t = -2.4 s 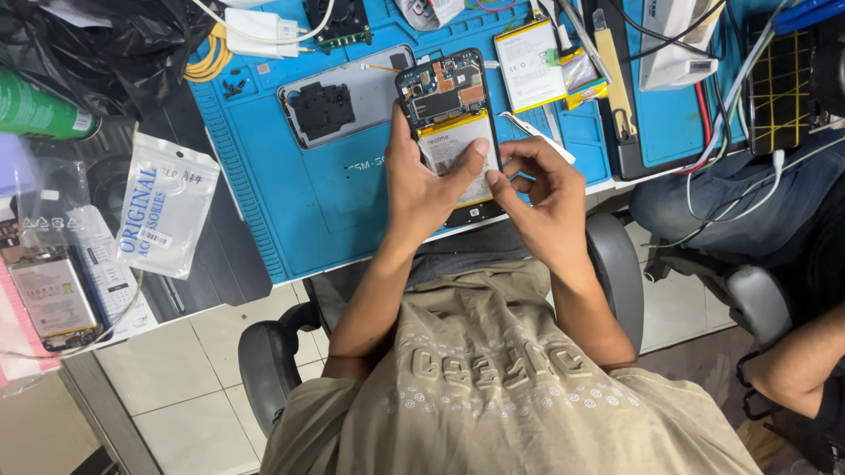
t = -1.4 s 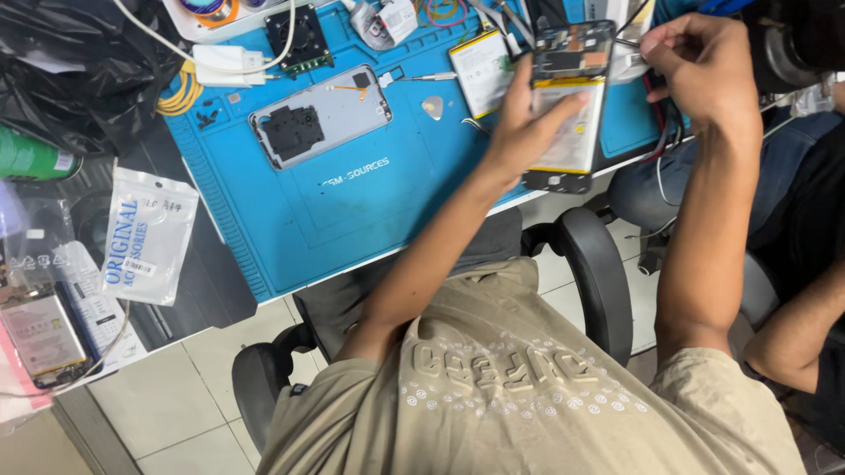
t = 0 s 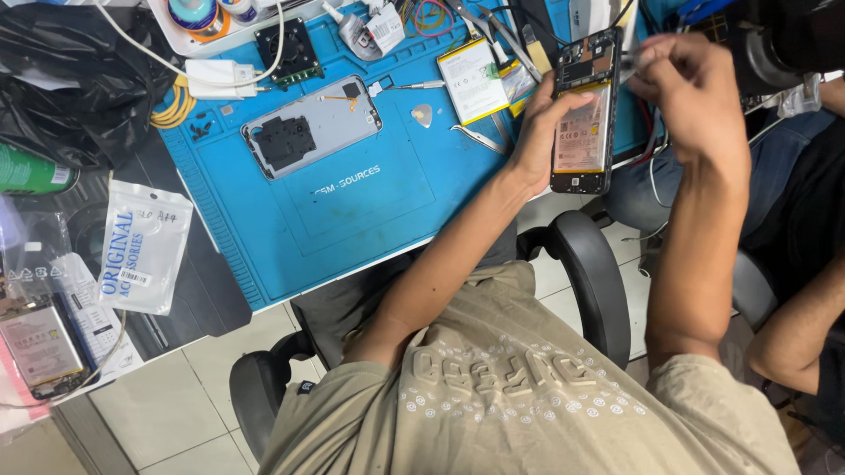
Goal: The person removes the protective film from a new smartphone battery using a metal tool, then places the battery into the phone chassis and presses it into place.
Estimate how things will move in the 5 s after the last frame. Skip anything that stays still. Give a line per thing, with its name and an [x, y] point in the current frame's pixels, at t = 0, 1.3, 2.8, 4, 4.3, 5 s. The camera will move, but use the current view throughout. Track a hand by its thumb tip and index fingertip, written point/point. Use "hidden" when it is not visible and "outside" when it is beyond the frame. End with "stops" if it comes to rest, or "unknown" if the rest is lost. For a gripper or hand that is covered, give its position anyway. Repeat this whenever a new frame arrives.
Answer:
open smartphone chassis with battery: [585, 112] [580, 111] [419, 118] [423, 118] [427, 118] [433, 118]
left hand: [597, 81]/[601, 54] [593, 78]/[596, 43] [396, 130]/[390, 105] [408, 140]/[394, 103] [413, 138]/[396, 103] [423, 137]/[405, 110]
right hand: [638, 38]/[629, 45] [602, 66]/[610, 70] [432, 170]/[429, 164] [430, 168]/[431, 158] [430, 168]/[436, 158] [444, 169]/[468, 129]

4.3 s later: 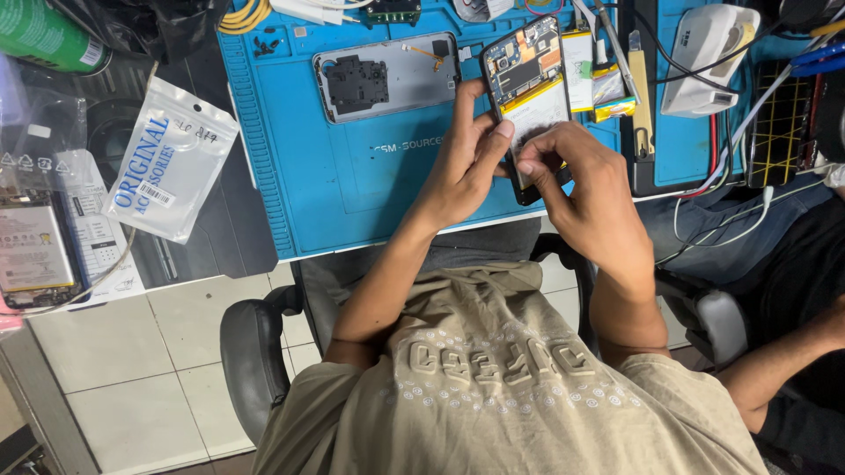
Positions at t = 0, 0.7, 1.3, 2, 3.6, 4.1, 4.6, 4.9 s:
open smartphone chassis with battery: [532, 110] [534, 111] [530, 113] [420, 88] [346, 95] [349, 87] [354, 89] [360, 94]
left hand: [507, 125]/[497, 85] [515, 127]/[502, 95] [511, 124]/[497, 99] [407, 110]/[385, 70] [333, 91]/[313, 56] [337, 85]/[315, 50] [329, 91]/[317, 59] [332, 99]/[325, 82]
right hand: [523, 161]/[533, 153] [530, 164]/[574, 132] [523, 169]/[607, 116] [428, 149]/[442, 96] unknown

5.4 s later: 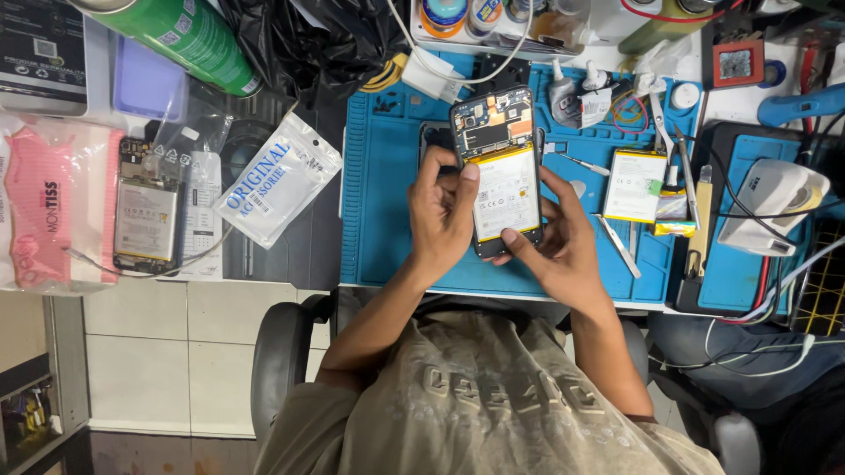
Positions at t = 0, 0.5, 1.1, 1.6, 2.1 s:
open smartphone chassis with battery: [499, 172] [539, 170] [531, 183] [526, 185] [500, 187]
left hand: [473, 170]/[467, 172] [513, 194]/[504, 168] [507, 189]/[495, 198] [504, 190]/[494, 198] [525, 226]/[494, 178]
right hand: [507, 233]/[535, 167] [529, 232]/[571, 170] [529, 246]/[567, 185] [549, 233]/[555, 189] [504, 256]/[531, 190]

